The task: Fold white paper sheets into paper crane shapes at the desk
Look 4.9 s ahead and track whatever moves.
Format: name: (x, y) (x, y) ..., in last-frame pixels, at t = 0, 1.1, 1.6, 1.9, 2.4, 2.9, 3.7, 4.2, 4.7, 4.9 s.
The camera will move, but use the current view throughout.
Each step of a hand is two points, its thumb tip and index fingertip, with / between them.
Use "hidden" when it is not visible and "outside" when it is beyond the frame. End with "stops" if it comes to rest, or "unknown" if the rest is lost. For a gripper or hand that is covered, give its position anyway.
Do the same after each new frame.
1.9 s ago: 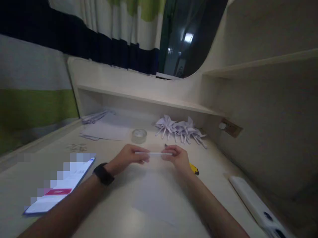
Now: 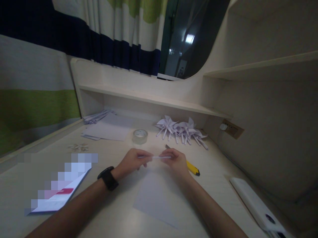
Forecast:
thin rolled white paper stick: (155, 157) (155, 158) (155, 160) (155, 160) (155, 161) (156, 161) (157, 166) (157, 167) (156, 161) (156, 162)
left hand: (153, 157)/(153, 159) (155, 159)/(153, 162) (156, 162)/(155, 164) (156, 161)/(154, 163) (155, 161)/(150, 158) (152, 162)/(150, 162) (154, 167)/(155, 169) (153, 170)/(155, 171) (148, 162)/(153, 160) (152, 164)/(153, 165)
right hand: (160, 159)/(163, 154) (158, 161)/(158, 159) (157, 162)/(158, 157) (157, 163)/(158, 158) (156, 161)/(159, 158) (158, 161)/(161, 154) (158, 171)/(160, 175) (157, 170)/(158, 171) (163, 165)/(159, 165) (158, 164)/(154, 162)

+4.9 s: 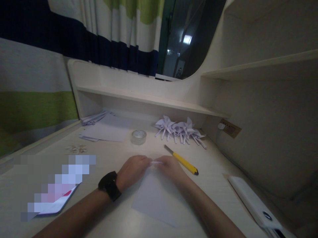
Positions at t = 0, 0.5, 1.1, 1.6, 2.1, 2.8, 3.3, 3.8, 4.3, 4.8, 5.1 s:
thin rolled white paper stick: (155, 162) (154, 161) (154, 162) (152, 166) (146, 179) (143, 180) (142, 177) (143, 172) stops
left hand: (150, 165)/(152, 166) (151, 163)/(154, 164) (154, 164)/(153, 169) (157, 163)/(157, 167) (152, 155)/(155, 160) (154, 154)/(156, 159) (154, 157)/(151, 165) (153, 158)/(150, 165) stops
right hand: (156, 164)/(153, 162) (156, 162)/(154, 161) (156, 162)/(155, 164) (156, 158)/(156, 161) (150, 148)/(151, 153) (151, 151)/(151, 152) (152, 156)/(150, 158) (151, 157)/(150, 159) (152, 151)/(151, 157) (151, 152)/(151, 161) (151, 156)/(151, 161)

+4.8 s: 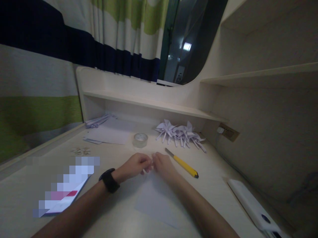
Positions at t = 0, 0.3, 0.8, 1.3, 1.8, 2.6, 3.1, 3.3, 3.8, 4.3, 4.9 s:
thin rolled white paper stick: (147, 172) (147, 172) (146, 173) (147, 172) (146, 172) (141, 165) (146, 175) (146, 176) (145, 177) (151, 186) (152, 185)
left hand: (154, 162)/(151, 169) (153, 161)/(151, 168) (153, 162)/(151, 169) (153, 161)/(150, 168) (151, 161)/(149, 169) (151, 153)/(150, 157) (158, 163)/(156, 169) (158, 165)/(156, 172) (158, 162)/(156, 167) (157, 159)/(157, 162) (160, 160)/(159, 166)
right hand: (153, 155)/(153, 164) (152, 159)/(153, 163) (153, 158)/(154, 164) (154, 154)/(154, 164) (153, 160)/(153, 159) (179, 155)/(181, 158) (160, 162)/(158, 164) (162, 163)/(159, 165) (157, 158)/(159, 160) stops

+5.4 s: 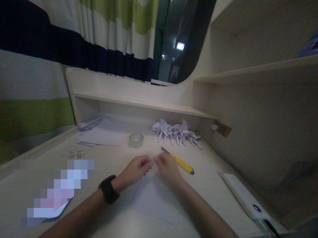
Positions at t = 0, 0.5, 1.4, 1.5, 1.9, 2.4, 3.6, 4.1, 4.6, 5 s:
thin rolled white paper stick: (142, 180) (135, 163) (132, 159) stops
yellow utility knife: (179, 162) (175, 156) (156, 156) (155, 157) (153, 154) stops
left hand: (154, 163)/(151, 169) (144, 150)/(145, 154) (139, 144)/(142, 146) (139, 144)/(142, 145) (141, 146)/(143, 145) stops
right hand: (154, 158)/(155, 164) (173, 156)/(176, 153) (158, 164)/(153, 150) (158, 166)/(151, 152) (161, 168)/(150, 152) stops

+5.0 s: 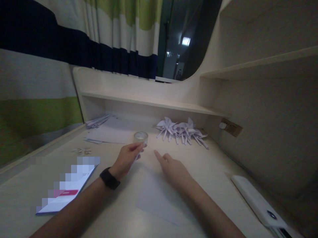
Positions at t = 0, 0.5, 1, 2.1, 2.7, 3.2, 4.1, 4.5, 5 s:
thin rolled white paper stick: (136, 157) (135, 150) (134, 149) (135, 149) (135, 150) (135, 148) (135, 152) stops
yellow utility knife: (158, 154) (157, 156) (158, 157) (157, 157) (165, 156) (165, 176) (167, 173) (166, 178) (174, 156)
right hand: (167, 168)/(155, 151) (161, 167)/(154, 151) (159, 166)/(154, 150) (159, 167)/(153, 151) (170, 162)/(156, 153) (157, 164)/(154, 150) (161, 160)/(154, 153) (158, 163)/(155, 150) (170, 160)/(157, 153)

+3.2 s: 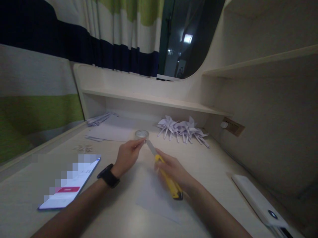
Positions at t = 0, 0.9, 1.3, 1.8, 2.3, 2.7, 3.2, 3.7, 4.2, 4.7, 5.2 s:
thin rolled white paper stick: (136, 146) (136, 150) (137, 149) (138, 151) (136, 150) (137, 146) (140, 147) (140, 148) (139, 154) (140, 147) (141, 150)
yellow utility knife: (166, 174) (168, 172) (168, 176) (175, 155) (169, 174) (171, 165) (172, 153) (168, 156) (168, 156) (167, 157) (169, 179)
left hand: (143, 143)/(146, 139) (143, 145)/(147, 139) (143, 144)/(147, 139) (146, 148)/(149, 146) (145, 145)/(148, 142) (144, 141)/(146, 140) (148, 144)/(149, 141) (148, 144)/(148, 144) (149, 146)/(149, 144) (147, 145)/(149, 142) (145, 146)/(150, 143)
right hand: (158, 163)/(155, 148) (162, 158)/(155, 151) (159, 161)/(156, 148) (171, 159)/(158, 152) (161, 160)/(155, 152) (165, 156)/(164, 153) (169, 153)/(167, 149) (164, 158)/(161, 151) (164, 158)/(161, 150) (164, 160)/(160, 151) (158, 159)/(157, 170)

